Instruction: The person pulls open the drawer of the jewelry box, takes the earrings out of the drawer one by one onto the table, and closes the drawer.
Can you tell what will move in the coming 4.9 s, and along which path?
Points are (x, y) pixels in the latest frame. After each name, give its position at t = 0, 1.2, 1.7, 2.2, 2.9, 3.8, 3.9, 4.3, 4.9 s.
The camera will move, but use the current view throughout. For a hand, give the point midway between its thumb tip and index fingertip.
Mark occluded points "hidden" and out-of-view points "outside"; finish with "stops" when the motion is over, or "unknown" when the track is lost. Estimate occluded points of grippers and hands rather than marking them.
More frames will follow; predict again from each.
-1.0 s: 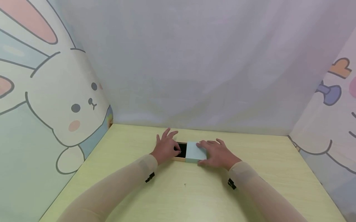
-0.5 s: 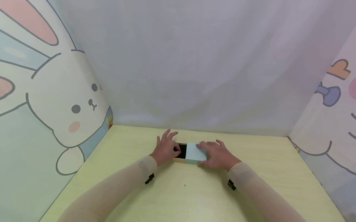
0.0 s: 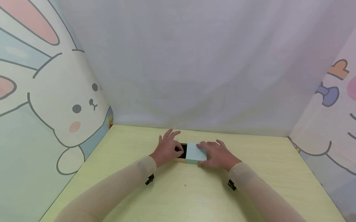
small stud earring: (183, 152) (198, 180) (201, 190) (201, 193) stops
left hand: (182, 155) (198, 184) (201, 194) (202, 197) (201, 198) (194, 170) (191, 166) (182, 156) (172, 149)

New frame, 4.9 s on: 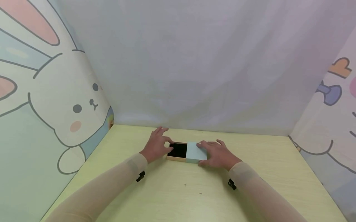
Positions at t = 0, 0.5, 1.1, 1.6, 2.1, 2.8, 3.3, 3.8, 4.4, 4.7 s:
left hand: (172, 148) (166, 147) (166, 151) (166, 153) (167, 153) (169, 153) (171, 153) (175, 154) (180, 155) (183, 155)

